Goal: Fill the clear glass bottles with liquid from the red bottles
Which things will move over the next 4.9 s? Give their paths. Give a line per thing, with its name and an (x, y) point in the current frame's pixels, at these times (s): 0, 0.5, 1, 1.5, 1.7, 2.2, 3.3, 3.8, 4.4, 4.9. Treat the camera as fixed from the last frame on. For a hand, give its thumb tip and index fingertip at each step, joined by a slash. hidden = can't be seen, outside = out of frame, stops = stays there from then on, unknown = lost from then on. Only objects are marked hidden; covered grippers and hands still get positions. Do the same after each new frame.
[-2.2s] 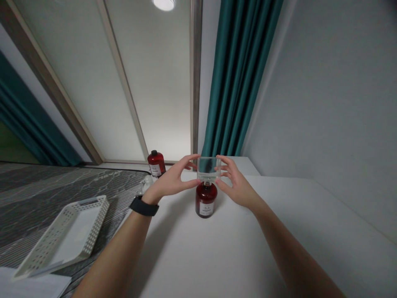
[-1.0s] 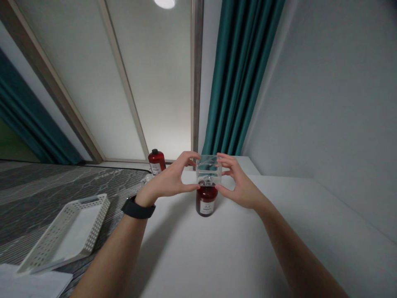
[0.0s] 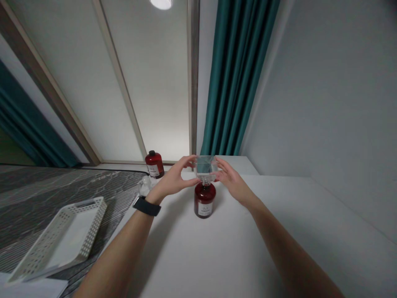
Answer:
clear square bottle: (205, 168) (198, 168) (205, 172) (192, 170) (186, 177) (176, 198) (208, 227) (207, 227) (207, 226) (200, 221)
clear pump top with tube: hidden hidden hidden hidden hidden hidden (242, 200) (240, 196) (244, 198) (231, 219)
left hand: (200, 180)/(199, 157) (193, 166)/(190, 165) (199, 182)/(199, 160) (191, 180)/(189, 157) (183, 188)/(181, 164) (174, 206)/(168, 187) (199, 240)/(203, 215) (199, 238)/(202, 215) (199, 239)/(202, 214) (195, 232)/(197, 203)
right hand: (215, 171)/(213, 157) (211, 181)/(212, 157) (210, 185)/(219, 150) (211, 186)/(214, 157) (206, 196)/(207, 166) (205, 196)/(204, 169) (262, 201)/(250, 194) (243, 203)/(242, 199) (245, 199)/(244, 196) (233, 220)/(231, 212)

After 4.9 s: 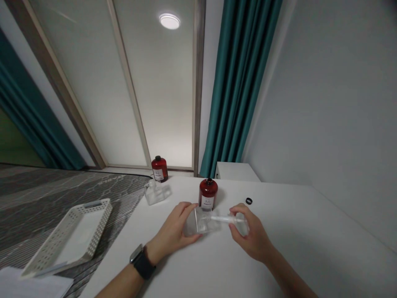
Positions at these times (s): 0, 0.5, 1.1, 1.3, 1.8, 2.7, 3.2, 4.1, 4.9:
clear square bottle: (202, 222) (209, 231) (208, 231) (207, 231) (208, 232) stops
clear pump top with tube: (231, 220) (221, 219) (215, 222) stops
left hand: (197, 233)/(199, 205) (208, 246)/(208, 218) stops
right hand: (233, 222)/(231, 214) (223, 223)/(220, 206) (216, 227)/(209, 207) (216, 228)/(209, 207) (217, 229)/(215, 202) (217, 228)/(216, 202) (217, 230)/(218, 201) (216, 228)/(218, 200) (218, 231)/(220, 199)

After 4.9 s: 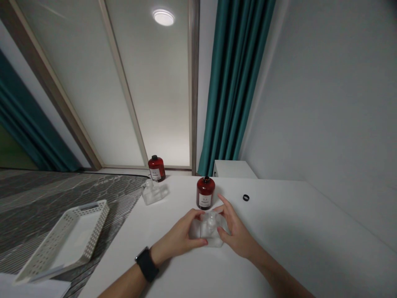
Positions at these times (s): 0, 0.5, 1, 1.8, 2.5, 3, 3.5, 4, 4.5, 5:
clear square bottle: (208, 230) (208, 230) (207, 230) (205, 228) (205, 229) (192, 222) (181, 219) (154, 206) (149, 205) (152, 204)
clear pump top with tube: (212, 220) (211, 220) (211, 219) (210, 218) (210, 218) (193, 212) (180, 208) (152, 197) (147, 195) (148, 194)
left hand: (206, 243)/(207, 215) (207, 245)/(207, 216) (207, 244)/(207, 215) (205, 239)/(206, 212) (204, 239)/(205, 213) (185, 231)/(189, 207) (156, 197)/(159, 207) (118, 192)/(125, 190) (126, 188)/(138, 189) (153, 202)/(159, 198)
right hand: (216, 228)/(217, 196) (215, 227)/(215, 199) (212, 225)/(213, 200) (211, 224)/(215, 197) (212, 224)/(214, 200) (204, 236)/(200, 215) (187, 226)/(183, 214) (160, 213)/(156, 200) (152, 213)/(150, 197) (187, 216)/(179, 207)

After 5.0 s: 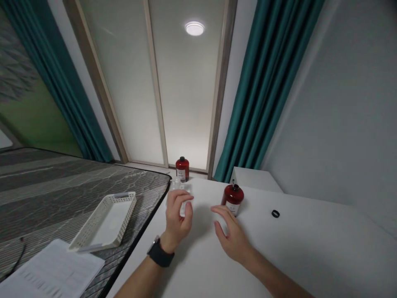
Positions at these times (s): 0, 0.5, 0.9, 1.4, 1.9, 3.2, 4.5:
red bottle with white label: (232, 200) (232, 200) (231, 202) (227, 219) (230, 224) (234, 227) (235, 230)
small black bottle cap: (275, 214) (275, 214) (275, 212) (259, 213) (245, 205) (242, 214) (239, 214)
left hand: (188, 202)/(193, 199) (235, 205)/(230, 184) (240, 204)/(233, 186) (235, 225)/(228, 202) (237, 232)/(231, 206) (239, 236)/(234, 210) (245, 219)/(244, 215)
right hand: (217, 222)/(210, 211) (258, 227)/(249, 223) (277, 217)/(276, 203) (259, 215)/(256, 209) (246, 206)/(246, 206) (257, 215)/(250, 207) (234, 236)/(233, 212)

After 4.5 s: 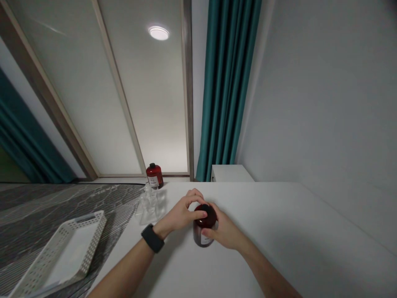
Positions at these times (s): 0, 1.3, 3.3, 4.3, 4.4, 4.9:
clear square bottle: (153, 199) (153, 199) (153, 199) (153, 198) (155, 198) (166, 197)
red bottle with white label: (205, 225) (198, 222) (168, 177) stops
small black bottle cap: (204, 209) (199, 206) (167, 167) stops
left hand: (208, 212)/(207, 209) (176, 216)/(180, 221) (170, 229)/(174, 231) (151, 208)/(147, 197) stops
right hand: (200, 231)/(200, 208) (198, 226)/(198, 203) (170, 189)/(173, 174) (161, 193)/(154, 192) (159, 193)/(156, 192) (166, 197)/(167, 189)

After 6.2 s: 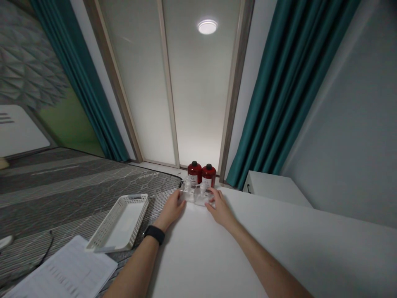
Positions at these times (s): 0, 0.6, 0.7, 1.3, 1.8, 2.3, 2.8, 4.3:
left hand: (184, 201)/(184, 198) (183, 199)/(185, 193) (184, 199)/(185, 193) (184, 198)/(185, 192) (203, 202)/(206, 203) (247, 237)/(250, 237) (239, 250)/(250, 246) (240, 256)/(250, 248)
right hand: (208, 203)/(207, 189) (208, 203)/(207, 187) (209, 203)/(207, 187) (209, 204)/(208, 187) (221, 199)/(221, 185) (269, 239)/(264, 223) (269, 258)/(258, 239) (267, 265)/(257, 258)

